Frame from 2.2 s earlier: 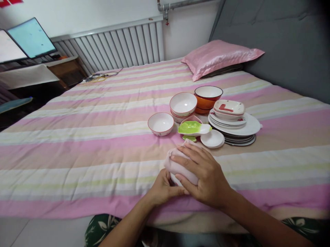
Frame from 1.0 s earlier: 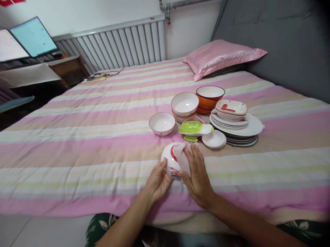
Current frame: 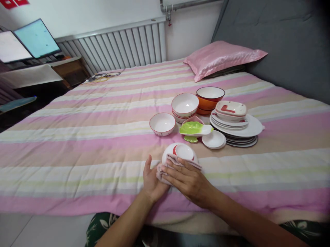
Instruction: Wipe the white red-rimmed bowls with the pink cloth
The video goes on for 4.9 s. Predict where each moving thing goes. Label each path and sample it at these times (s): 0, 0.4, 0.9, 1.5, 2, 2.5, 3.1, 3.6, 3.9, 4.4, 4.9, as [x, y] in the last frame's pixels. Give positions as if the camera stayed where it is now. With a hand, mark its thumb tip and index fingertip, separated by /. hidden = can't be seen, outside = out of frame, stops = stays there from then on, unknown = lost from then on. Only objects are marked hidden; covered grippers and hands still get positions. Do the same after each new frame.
white red-rimmed bowl: [179, 158] [180, 158] [176, 159] [166, 156] [169, 160] [170, 160] [172, 161] [179, 173] [181, 174] [185, 175] [186, 173]
pink cloth: [174, 169] [175, 176] [179, 183] [194, 162] [176, 155] [181, 165] [201, 149] [186, 156] [185, 168] [188, 155] [192, 149]
left hand: [154, 155]/[170, 157] [154, 154]/[176, 154] [156, 153]/[173, 152] [150, 153]/[158, 147] [159, 155]/[165, 150] [159, 154]/[167, 150] [159, 156]/[163, 152] [178, 178]/[178, 174] unknown
right hand: [174, 180]/[161, 175] [176, 186]/[165, 183] [183, 199]/[173, 192] [196, 161]/[190, 155] [176, 176]/[172, 158] [187, 176]/[176, 165] [204, 147]/[199, 142] [196, 172]/[181, 156] [183, 199]/[170, 180] [192, 159]/[183, 148] [197, 149]/[187, 146]

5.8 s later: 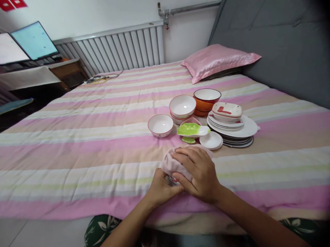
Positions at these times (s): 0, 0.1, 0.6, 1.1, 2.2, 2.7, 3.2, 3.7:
white red-rimmed bowl: [180, 172] [180, 172] [181, 173] [178, 165] [170, 175] [174, 168] [169, 164] [163, 162]
pink cloth: [180, 162] [178, 165] [184, 155] [191, 148] [174, 161] [181, 148] hidden hidden
left hand: [186, 185]/[183, 174] [187, 188]/[184, 176] [186, 187]/[181, 178] [176, 176]/[175, 168] [177, 190]/[167, 191] [177, 176]/[174, 176] [167, 167]/[166, 158] [153, 152]/[158, 151]
right hand: [175, 173]/[172, 155] [174, 180]/[169, 163] [190, 163]/[188, 144] [196, 152]/[190, 141] [176, 174]/[172, 151] [184, 152]/[178, 140] unknown

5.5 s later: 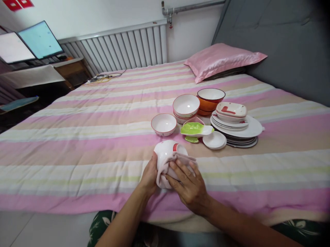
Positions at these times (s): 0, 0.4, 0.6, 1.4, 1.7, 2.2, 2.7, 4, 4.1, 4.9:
white red-rimmed bowl: [169, 157] [175, 159] [176, 163] [176, 162] [168, 157] stops
pink cloth: [170, 168] [172, 165] [174, 160] [190, 145] [190, 150] [175, 155] [175, 153] [181, 148] [174, 152] [185, 159]
left hand: [156, 152]/[169, 153] [154, 153]/[177, 155] [154, 161]/[178, 157] [168, 163]/[174, 156] [156, 149]/[162, 146] stops
right hand: [176, 183]/[164, 175] [177, 178]/[169, 167] [178, 173]/[171, 163] [188, 143]/[183, 141] [191, 144]/[187, 145] [173, 169]/[175, 148] [182, 163]/[173, 152] [189, 154]/[182, 143] [184, 160]/[175, 147] [186, 158]/[182, 160]

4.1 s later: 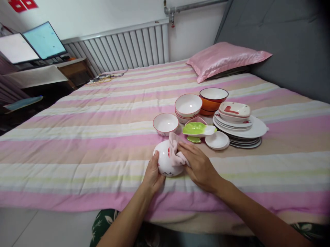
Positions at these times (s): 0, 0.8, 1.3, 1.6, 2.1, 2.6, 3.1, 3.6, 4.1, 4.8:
pink cloth: [176, 152] [187, 159] [193, 161] [207, 142] [185, 151] [176, 159] [178, 162] [183, 163] [194, 153] [198, 151]
left hand: [159, 149]/[166, 147] [158, 149]/[166, 147] [161, 151]/[167, 148] [164, 153]/[169, 150] [164, 154]/[170, 149] [162, 151]/[171, 151] [158, 149]/[167, 147] [156, 148]/[165, 147] [157, 149]/[163, 146] [166, 155]/[170, 150]
right hand: [186, 160]/[177, 147] [188, 157]/[185, 160] [195, 146]/[190, 142] [205, 141]/[202, 132] [189, 155]/[184, 152] [182, 171]/[170, 164] [184, 175]/[174, 170] [190, 171]/[181, 163] [194, 155]/[189, 152] [198, 149]/[194, 149]

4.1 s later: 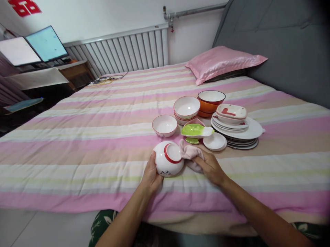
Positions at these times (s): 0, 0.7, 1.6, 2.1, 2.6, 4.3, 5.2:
white red-rimmed bowl: [169, 158] [173, 161] [171, 159] [175, 165] [181, 172] [182, 174] [183, 151]
pink cloth: [192, 154] [195, 152] [176, 165] [177, 169] [180, 160] [190, 149] [200, 155]
left hand: [156, 150]/[162, 147] [165, 156]/[168, 151] [164, 154]/[170, 157] unknown
right hand: [192, 156]/[187, 153] [196, 150]/[192, 150] [186, 184]/[173, 174] [180, 182]/[168, 175] [181, 170]/[176, 151] [187, 147]/[181, 154] [193, 157]/[188, 148]

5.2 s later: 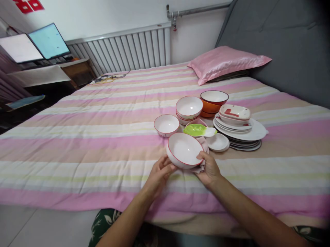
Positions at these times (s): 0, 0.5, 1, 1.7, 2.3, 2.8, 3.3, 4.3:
white red-rimmed bowl: [185, 151] [179, 157] [180, 163] [180, 169] [179, 159] [181, 166] [180, 169] [181, 164]
left hand: [175, 165]/[173, 153] [173, 165]/[170, 152] [170, 166]/[171, 151] [164, 156]/[174, 157] [175, 171]/[165, 149] [169, 177]/[170, 151] [160, 159]/[172, 158] [171, 178]/[170, 153]
right hand: [195, 158]/[190, 148] [187, 160]/[187, 147] [189, 157]/[184, 148] [190, 161]/[180, 154] [189, 158]/[185, 151] [190, 158]/[184, 152] [191, 159]/[185, 150] [190, 157]/[185, 150]

